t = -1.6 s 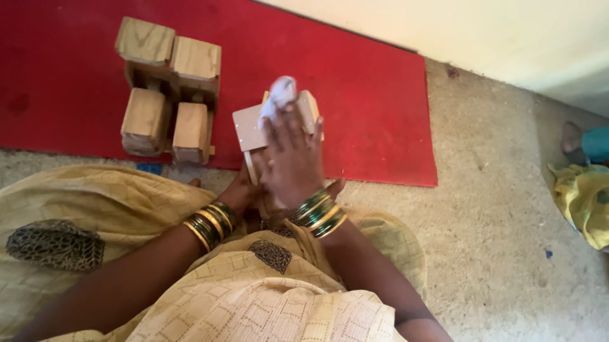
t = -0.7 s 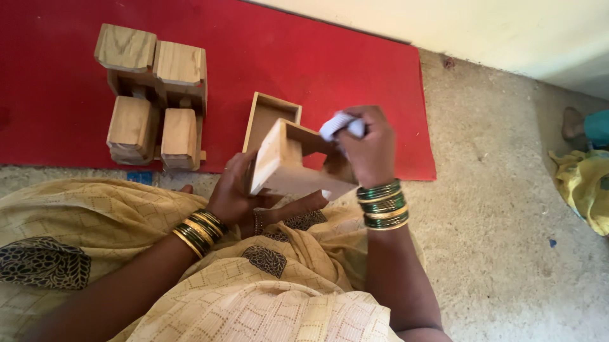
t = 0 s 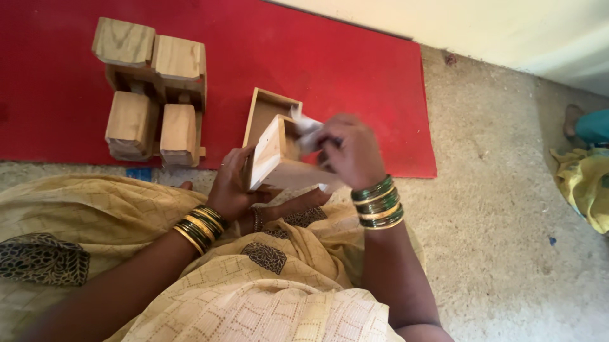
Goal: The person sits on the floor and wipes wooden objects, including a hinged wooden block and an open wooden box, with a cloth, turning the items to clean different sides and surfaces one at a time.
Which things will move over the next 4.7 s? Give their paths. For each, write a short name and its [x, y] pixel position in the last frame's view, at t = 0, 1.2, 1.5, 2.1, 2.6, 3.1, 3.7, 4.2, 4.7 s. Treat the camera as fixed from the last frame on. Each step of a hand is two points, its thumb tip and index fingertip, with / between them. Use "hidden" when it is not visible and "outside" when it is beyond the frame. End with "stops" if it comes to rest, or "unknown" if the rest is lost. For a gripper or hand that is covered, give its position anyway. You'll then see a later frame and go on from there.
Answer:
wooden toy truck with cut-out cab: [290, 160] [311, 116] [392, 113] [388, 117] [387, 119] stops
open shallow wooden box: [270, 110] [270, 110] [270, 110] [270, 110] [270, 110] [270, 110] [262, 133] [289, 160] [284, 151]
small white cloth: [308, 131] [332, 176] [383, 144] [380, 143] [381, 151] [267, 141] [267, 162] [297, 185] [301, 138]
left hand: [271, 200]/[256, 146] [246, 155]/[249, 139] [242, 159]/[245, 148] [239, 160]/[244, 150] [241, 161]/[243, 151] [243, 159]/[239, 151] [248, 152]/[254, 152] [270, 171]/[273, 159] [263, 167]/[266, 154]
right hand: [329, 141]/[318, 139] [318, 151]/[323, 124] [375, 140]/[397, 121] [379, 144]/[393, 124] [384, 141]/[389, 120] [250, 171]/[252, 144] [270, 182]/[256, 170] [299, 144]/[302, 138] [305, 143]/[305, 139]

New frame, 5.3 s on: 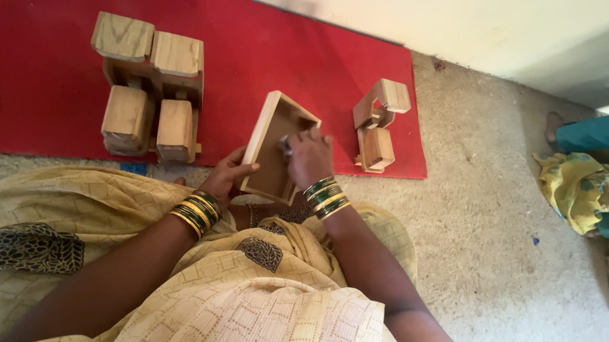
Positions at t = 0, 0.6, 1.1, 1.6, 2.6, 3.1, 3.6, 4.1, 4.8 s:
open shallow wooden box: [280, 148] [269, 131] [265, 131] [279, 144] [270, 160] [276, 155] [263, 162] [311, 139] [420, 140]
small white cloth: [286, 146] [256, 167] [255, 178] [275, 157] [312, 120] [324, 126] [296, 144] [361, 150] [413, 148]
left hand: [256, 165]/[259, 147] [244, 153]/[250, 140] [241, 148]/[248, 141] [218, 132]/[227, 132] [212, 139]/[235, 139] [223, 147]/[245, 155] [222, 160]/[229, 143] [219, 148]/[229, 135] [227, 157]/[239, 146]
right hand: [289, 153]/[286, 143] [263, 177]/[258, 166] [242, 189]/[247, 167] [312, 124]/[305, 129] [286, 131]/[299, 102] [332, 116]/[326, 126] [278, 152]/[282, 143] [346, 155]/[351, 139] [402, 153]/[417, 148]

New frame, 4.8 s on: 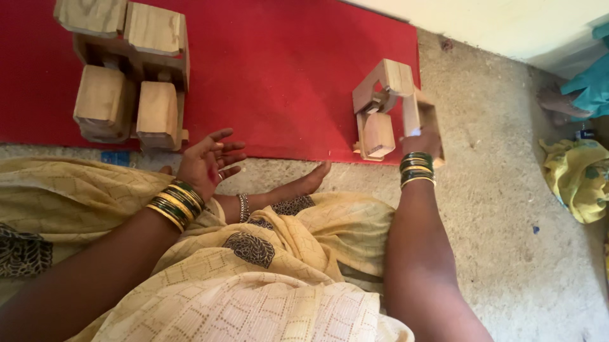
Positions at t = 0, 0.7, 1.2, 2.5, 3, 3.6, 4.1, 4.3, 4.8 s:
open shallow wooden box: [422, 125] [402, 130] stops
small white cloth: [415, 133] [393, 156] [401, 140] hidden [275, 128] [274, 118] [279, 126] [279, 131] [270, 162]
wooden toy truck with narrow rear block: [158, 77] [158, 77] [158, 77] [165, 74] [244, 97] [258, 96] [261, 96] [262, 97] [265, 94]
left hand: [219, 143]/[231, 131] [222, 144]/[234, 135] [226, 145]/[237, 134] [186, 116]/[151, 102] [255, 146]/[227, 117] [267, 155]/[240, 106] [263, 152]/[247, 109] [259, 150]/[247, 109] [261, 151]/[250, 105]
right hand: [403, 138]/[419, 133] [395, 140]/[389, 136] [394, 140]/[396, 132] [260, 172]/[268, 168] [282, 132]/[282, 117] [276, 119]/[274, 105] [270, 134]/[269, 110] [273, 134]/[274, 120] [272, 167]/[275, 158]

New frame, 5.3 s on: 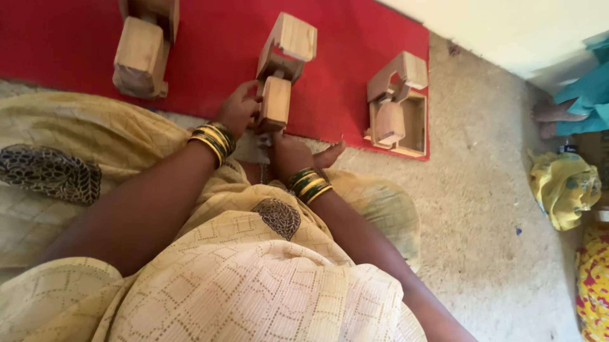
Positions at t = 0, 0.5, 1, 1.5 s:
small white cloth: [264, 144] [254, 134] [247, 90] [248, 104]
left hand: [260, 100]/[263, 83] [253, 117]/[255, 118] [254, 103]/[264, 89] [255, 113]/[251, 109]
right hand: [269, 150]/[274, 138] [260, 145]/[257, 124] [278, 138]/[275, 105] [268, 144]/[265, 96]

